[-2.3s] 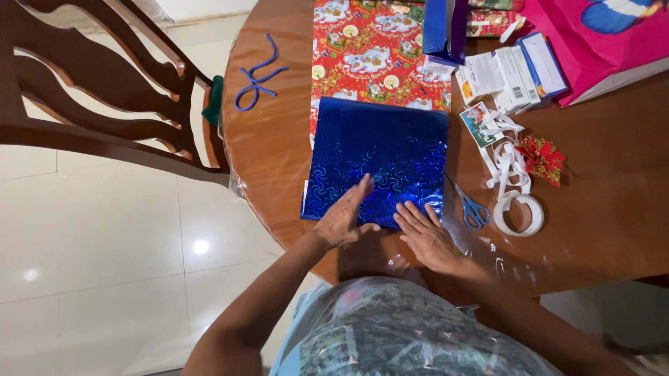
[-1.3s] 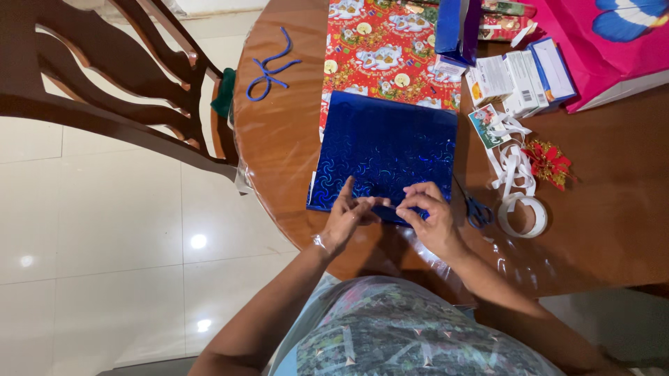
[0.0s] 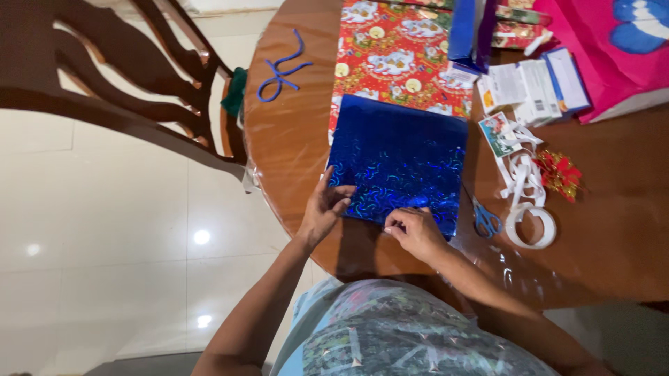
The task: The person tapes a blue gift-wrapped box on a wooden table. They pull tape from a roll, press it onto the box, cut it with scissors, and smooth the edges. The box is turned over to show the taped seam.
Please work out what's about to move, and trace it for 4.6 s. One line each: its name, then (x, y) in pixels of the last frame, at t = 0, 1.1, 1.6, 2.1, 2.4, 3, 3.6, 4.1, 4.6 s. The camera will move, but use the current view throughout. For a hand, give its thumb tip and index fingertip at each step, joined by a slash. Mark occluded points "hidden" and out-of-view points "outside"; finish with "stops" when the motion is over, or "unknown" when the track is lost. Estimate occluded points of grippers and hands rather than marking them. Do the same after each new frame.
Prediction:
blue foil gift-wrapped box: (397, 167) (397, 167) (397, 167) (392, 170) (391, 169) (390, 159) (411, 128) (421, 134) (423, 133)
left hand: (347, 201)/(329, 166) (364, 229)/(368, 225) (365, 243)/(365, 236) (361, 224)/(388, 202) (360, 226)/(383, 203) (369, 214)/(391, 192) (408, 137)/(435, 105) (368, 134)/(370, 94) (381, 130)/(375, 95)
right hand: (386, 230)/(389, 227) (345, 229)/(349, 220) (346, 233)/(351, 198) (441, 205)/(451, 199) (440, 217)/(445, 215) (446, 200)/(440, 195) (464, 149)/(492, 96) (471, 147)/(481, 106) (471, 135)/(479, 97)

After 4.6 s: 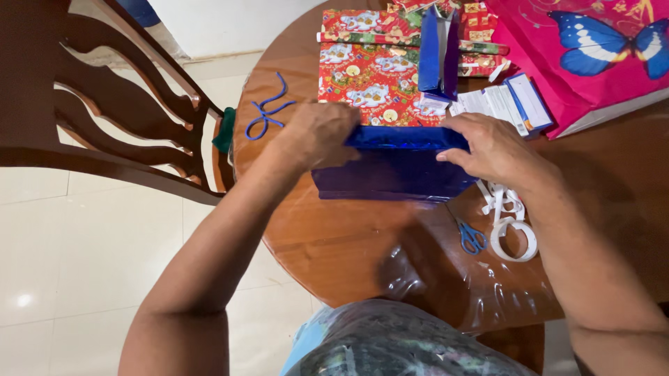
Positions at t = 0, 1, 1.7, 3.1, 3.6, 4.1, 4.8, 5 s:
blue foil gift-wrapped box: (393, 162) (369, 204) (370, 228) (378, 237) (376, 238) (378, 198) (349, 214) (351, 217)
left hand: (357, 159)/(348, 129) (314, 206)/(314, 212) (323, 204)/(308, 177) (324, 195)/(324, 196) (326, 188)/(323, 192) (302, 192)/(301, 189) (302, 209)/(283, 196) (301, 209)/(277, 187)
right hand: (440, 159)/(443, 124) (421, 190)/(416, 189) (414, 197)/(424, 176) (433, 195)/(428, 197) (427, 189)/(426, 191) (451, 200)/(446, 196) (403, 255)/(399, 251) (399, 256)/(395, 251)

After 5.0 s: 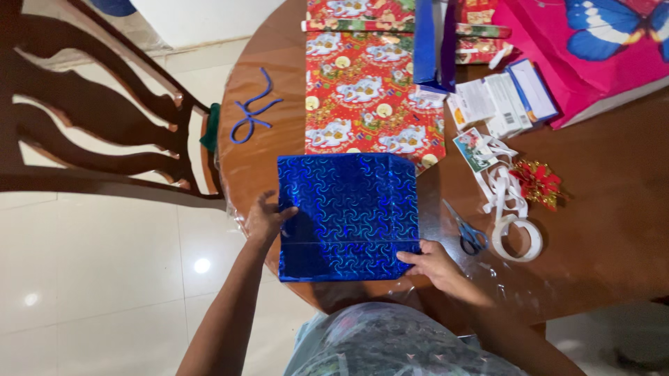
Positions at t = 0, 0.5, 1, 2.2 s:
left hand: (298, 209)/(272, 187) (392, 254)/(384, 207) (392, 255)/(381, 209) (385, 235)/(388, 194)
right hand: (400, 254)/(396, 249) (403, 256)/(400, 252) (412, 255)/(407, 249) (387, 162)/(390, 162)

